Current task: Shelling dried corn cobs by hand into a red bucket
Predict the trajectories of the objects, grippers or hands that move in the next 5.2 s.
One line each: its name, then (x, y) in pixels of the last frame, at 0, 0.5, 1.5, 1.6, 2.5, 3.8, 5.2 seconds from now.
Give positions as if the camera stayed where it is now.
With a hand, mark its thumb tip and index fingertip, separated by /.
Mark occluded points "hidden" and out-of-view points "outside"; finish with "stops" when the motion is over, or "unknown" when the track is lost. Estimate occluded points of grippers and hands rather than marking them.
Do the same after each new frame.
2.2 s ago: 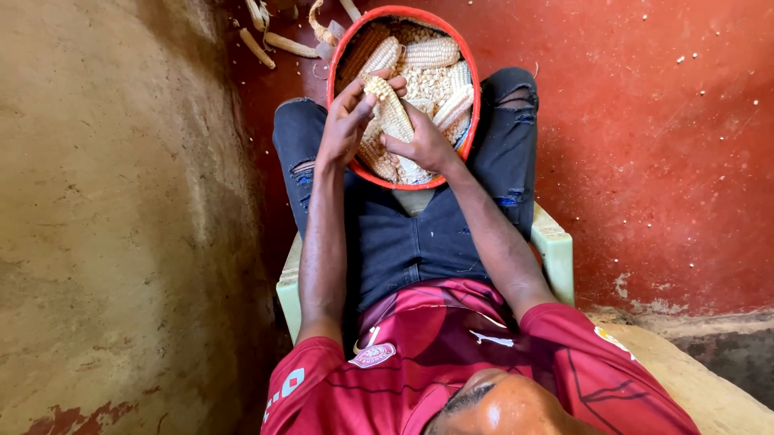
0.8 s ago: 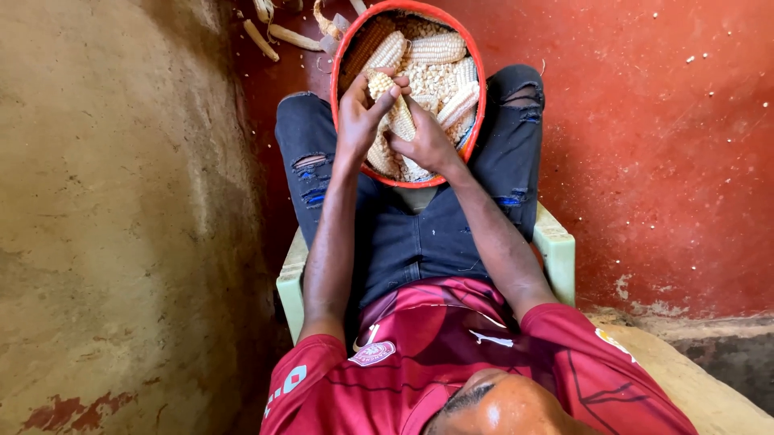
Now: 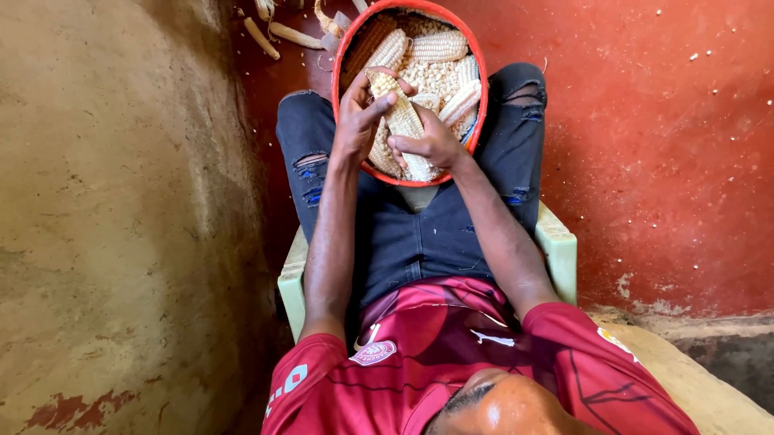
left hand: (398, 97)/(394, 77) (399, 97)/(400, 83) (394, 89)/(401, 75) (392, 94)/(401, 75) (406, 84)/(401, 76) (393, 90)/(381, 59) (389, 84)/(401, 69)
right hand: (388, 141)/(393, 139) (391, 145)/(397, 145) (389, 135)/(386, 109) (388, 136)/(386, 111) (393, 135)/(388, 105) (389, 131)/(393, 108) (393, 138)/(391, 119)

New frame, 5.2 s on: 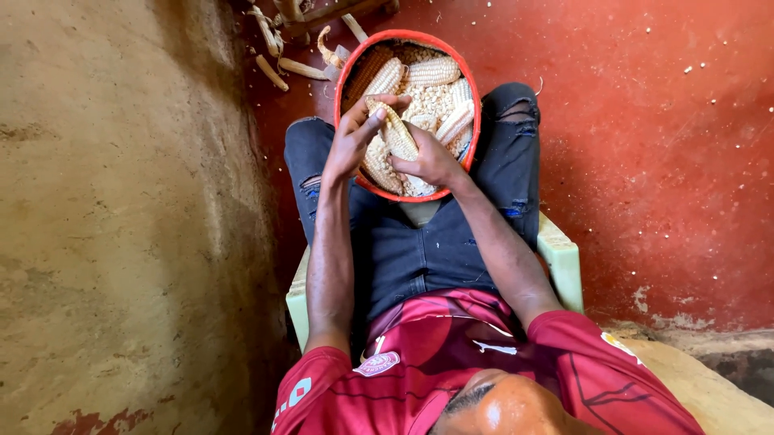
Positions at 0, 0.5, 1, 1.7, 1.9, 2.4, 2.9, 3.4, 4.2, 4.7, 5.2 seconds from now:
right hand: (392, 157)/(389, 141) (389, 165)/(387, 150) (390, 155)/(390, 142) (392, 153)/(394, 138) (393, 162)/(393, 147) (389, 157)/(390, 138) (399, 156)/(391, 148) (387, 158)/(396, 165) (386, 161)/(394, 162) (384, 160)/(391, 164) (386, 143)/(386, 110)

